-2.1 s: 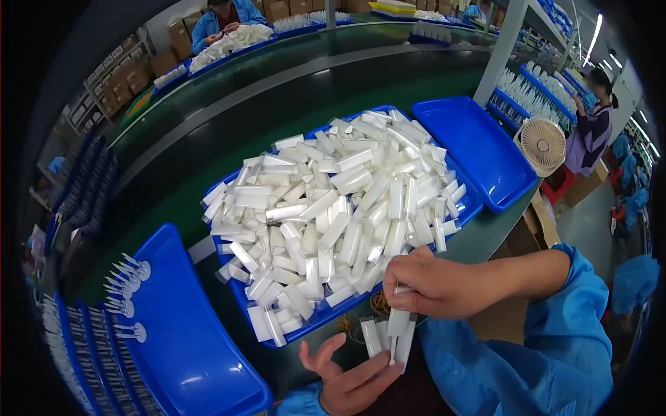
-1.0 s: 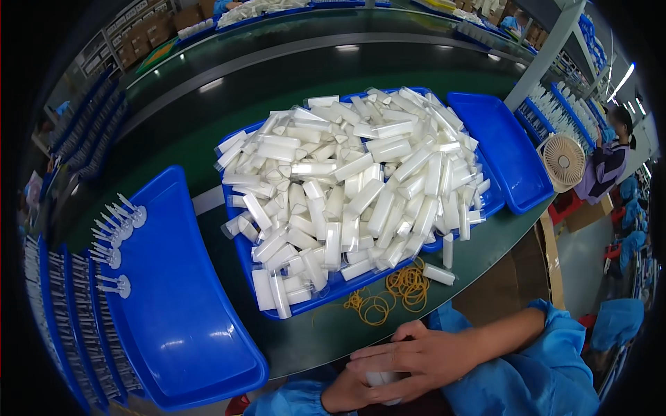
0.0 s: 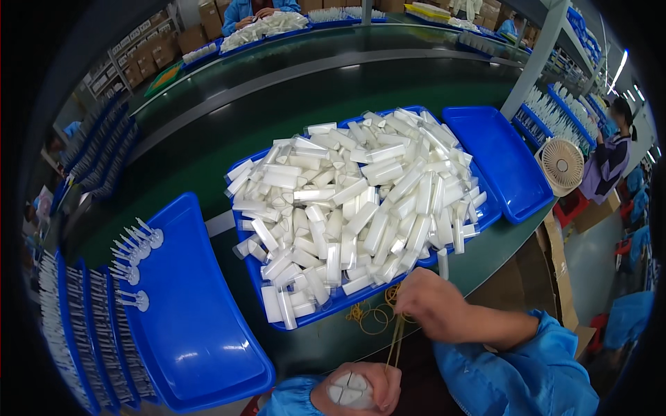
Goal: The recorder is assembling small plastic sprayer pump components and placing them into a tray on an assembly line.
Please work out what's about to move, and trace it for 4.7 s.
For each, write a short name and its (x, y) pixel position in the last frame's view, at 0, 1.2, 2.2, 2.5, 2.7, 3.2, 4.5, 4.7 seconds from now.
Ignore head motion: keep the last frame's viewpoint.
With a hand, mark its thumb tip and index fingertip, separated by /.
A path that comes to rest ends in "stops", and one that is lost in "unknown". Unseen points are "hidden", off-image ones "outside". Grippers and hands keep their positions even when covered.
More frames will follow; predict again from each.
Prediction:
white pronged base with wedge pieces: (351, 391) (423, 320) (461, 135) (462, 109) stops
white pronged plastic base: (135, 300) (135, 300) hidden hidden hidden (188, 368) (398, 330) (389, 339)
yellow rubber band: (395, 341) (418, 321) hidden hidden hidden hidden hidden hidden
white wedge in clear sleeve: hidden hidden hidden (308, 146) (302, 145) (421, 208) (415, 305) (400, 335)
left hand: outside/(375, 403) (393, 403)/(304, 359) (163, 290)/(160, 272) (151, 290)/(148, 286) (145, 299)/(142, 296) (212, 399)/(201, 397) (391, 351)/(396, 348) (379, 351)/(374, 343)
right hand: (408, 314)/(402, 305) (452, 329)/(439, 297) (419, 103)/(421, 83) (314, 157)/(308, 141) (316, 166)/(309, 150) (413, 228)/(400, 187) (416, 291)/(412, 288) (400, 339)/(389, 327)

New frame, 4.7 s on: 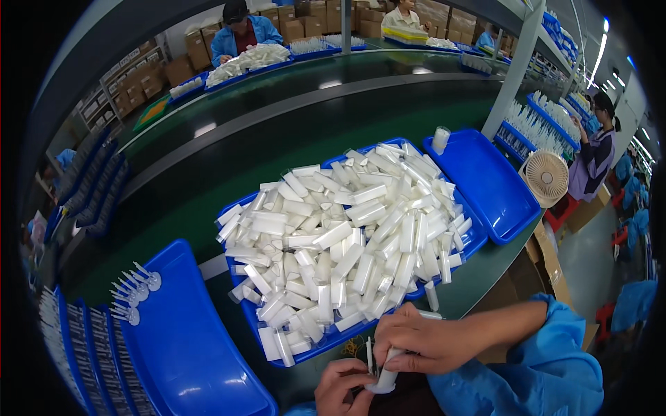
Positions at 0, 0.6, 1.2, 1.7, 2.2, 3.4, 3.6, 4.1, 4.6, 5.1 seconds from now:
white pronged plastic base: (380, 372) (347, 362) (344, 348) (356, 353) (357, 352) (337, 350) (345, 346) (342, 346) (339, 364) (337, 356)
white wedge in clear sleeve: (390, 368) (357, 344) (352, 331) (377, 338) (383, 344) (359, 332) (367, 330) (363, 333) (359, 337) (356, 340)
white wedge in clear sleeve: hidden hidden (314, 240) (357, 292) (372, 314) (343, 331) hidden hidden hidden hidden
white wedge in clear sleeve: hidden hidden hidden hidden hidden (330, 257) (342, 286) (346, 298) (357, 352) (340, 342)
left hand: (373, 383)/(368, 376) (358, 379)/(352, 371) (353, 363)/(348, 356) (368, 368)/(369, 365) (366, 371)/(375, 370) (352, 365)/(346, 362) (357, 361)/(355, 360) (354, 360)/(354, 359) (355, 367)/(336, 364) (344, 373)/(332, 362)
right hand: (390, 372)/(379, 361) (337, 244)/(324, 234) (340, 248)/(321, 237) (344, 283)/(320, 270) (366, 304)/(364, 296) (325, 256)/(319, 247) (332, 278)/(318, 269) (345, 299)/(343, 289) (350, 350)/(352, 345) (277, 220)/(260, 198)

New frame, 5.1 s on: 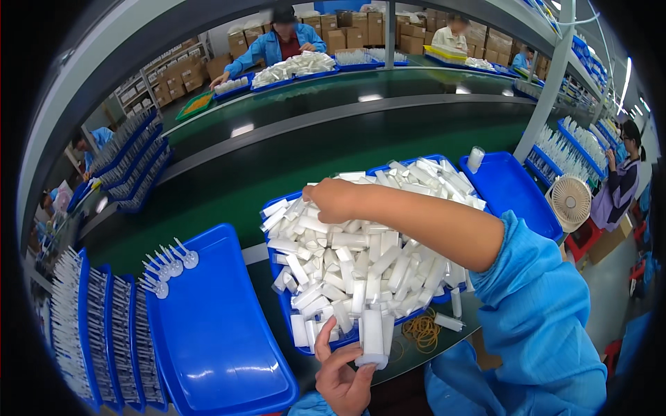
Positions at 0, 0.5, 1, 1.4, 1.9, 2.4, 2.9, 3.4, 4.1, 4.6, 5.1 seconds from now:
white pronged plastic base: (374, 339) (379, 330) (395, 340) (415, 353) (390, 406) (363, 393) (377, 406) (397, 360) (438, 364) (502, 293) (496, 275)
yellow rubber band: hidden hidden hidden hidden (391, 347) (390, 348) (414, 362) (412, 403) (432, 364) hidden hidden
white wedge in clear sleeve: (387, 333) (392, 324) (408, 337) hidden hidden hidden hidden hidden hidden hidden hidden
white wedge in clear sleeve: hidden (371, 280) (396, 300) (416, 351) hidden hidden hidden hidden hidden hidden hidden
left hand: (371, 363)/(361, 352) (388, 354)/(382, 350) (401, 359)/(396, 356) (412, 372)/(389, 359) outside/(424, 392) (391, 395)/(378, 383) outside (418, 369)/(363, 315) outside/(359, 368) (205, 380)/(203, 350) (189, 303)/(189, 282)
right hand: (323, 217)/(308, 196) (369, 282)/(340, 258) (393, 293)/(391, 289) (410, 340)/(408, 337) outside/(403, 411) (399, 347)/(397, 341) (415, 348)/(414, 340) outside (445, 374)/(437, 348) (502, 304)/(501, 288) (502, 283)/(499, 265)

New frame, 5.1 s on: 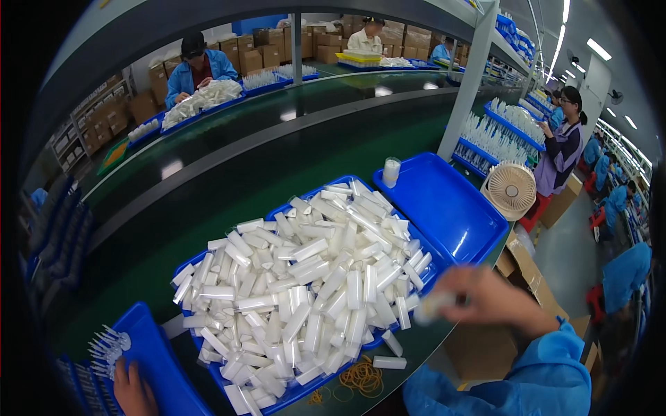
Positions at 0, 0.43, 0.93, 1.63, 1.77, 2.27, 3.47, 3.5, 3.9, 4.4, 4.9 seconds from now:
white pronged plastic base: (435, 306) (406, 170) stops
white pronged plastic base: (106, 368) (112, 331) (160, 366) (322, 415) (321, 414) (353, 413) outside (327, 412) (313, 411) (323, 407) (336, 409)
white wedge in clear sleeve: hidden hidden hidden (318, 281) (314, 291) (371, 358) (342, 404) (334, 396) (324, 393) (344, 392) (358, 399)
white wedge in clear sleeve: hidden hidden hidden hidden hidden hidden hidden hidden (294, 296) (322, 355) (341, 379)
left hand: (139, 380)/(131, 361) (123, 348)/(121, 338) unknown
right hand: (445, 312)/(437, 294) (404, 160)/(413, 154) (404, 256)/(384, 235) (328, 290)/(306, 273) (329, 302)/(307, 283) (373, 353)/(360, 340) (347, 404)/(327, 386) (339, 394)/(317, 372) (308, 305)/(296, 293) (312, 350)/(295, 340) (339, 383)/(339, 370)

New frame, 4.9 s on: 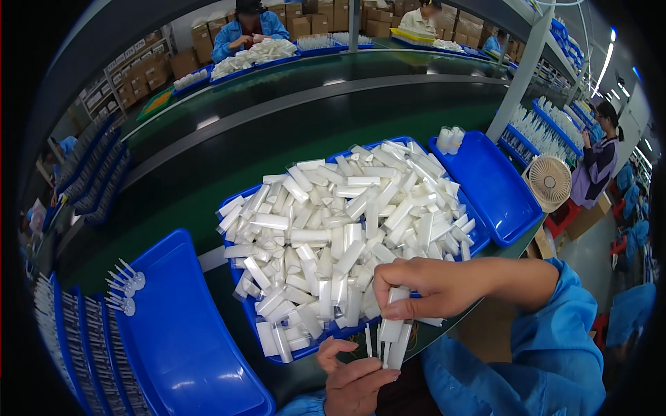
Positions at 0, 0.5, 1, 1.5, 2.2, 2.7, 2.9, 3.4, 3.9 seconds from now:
white pronged plastic base: (381, 349) (347, 345) (361, 342) (370, 342) (383, 348) (362, 340) (357, 342) (375, 347) (382, 352)
white wedge in clear sleeve: (399, 345) (355, 335) (375, 333) (386, 332) (402, 343) (396, 341) (394, 340) (389, 338) (398, 344)
white wedge in clear sleeve: (393, 315) (341, 337) (359, 331) hidden hidden hidden hidden hidden hidden
white wedge in clear sleeve: hidden hidden (348, 262) (367, 291) (393, 317) (363, 332) (358, 334) hidden hidden
white wedge in clear sleeve: hidden hidden hidden hidden hidden hidden (363, 207) (372, 281) (388, 315)
left hand: (382, 376)/(383, 374) (360, 368)/(344, 364) (368, 367)/(367, 363) (370, 362)/(377, 361) (378, 371)/(383, 370) (368, 363)/(350, 357) (366, 369)/(349, 359) (377, 371)/(376, 365) (385, 373)/(385, 370)
right hand: (391, 318)/(391, 306) (359, 287)/(335, 267) (332, 273)/(325, 251) (347, 279)/(347, 280) (384, 314)/(382, 307) (381, 294)/(348, 285) (388, 223)/(371, 221) (368, 282)/(343, 265) (384, 306)/(386, 299)

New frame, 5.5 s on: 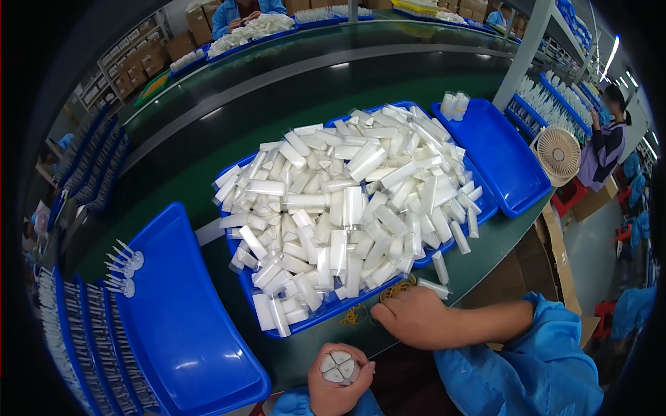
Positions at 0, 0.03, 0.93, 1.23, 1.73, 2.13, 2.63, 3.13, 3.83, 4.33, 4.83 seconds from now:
white pronged plastic base: (339, 368) (338, 366) (373, 376) (378, 349) (401, 357) (496, 130) (468, 106) (486, 96) stops
white pronged plastic base: (122, 286) (122, 286) (122, 286) (122, 286) (122, 286) (122, 286) (122, 286) (118, 277) (176, 368) (404, 345) (404, 333)
yellow rubber band: hidden hidden (419, 337) (402, 388) (464, 231) (477, 138) hidden hidden hidden hidden hidden
white wedge in clear sleeve: hidden hidden hidden hidden hidden hidden hidden (373, 124) (423, 178) (411, 270) (412, 273)
left hand: (371, 364)/(357, 356) (368, 359)/(354, 352) (391, 370)/(379, 343) (396, 347)/(358, 305) (403, 344)/(365, 325) outside/(293, 409) (146, 311)/(136, 294) (138, 279)/(132, 268) (205, 382)/(182, 374) (400, 362)/(400, 354) (396, 348)/(396, 342)
right hand: (388, 323)/(381, 313) (388, 324)/(381, 315) (494, 311)/(459, 322) (459, 407)/(446, 414) (410, 374)/(375, 354) (482, 148)/(484, 123) (463, 96)/(471, 96) (371, 136)/(366, 120) (416, 151)/(407, 147) (408, 254)/(382, 236) (410, 265)/(404, 262)

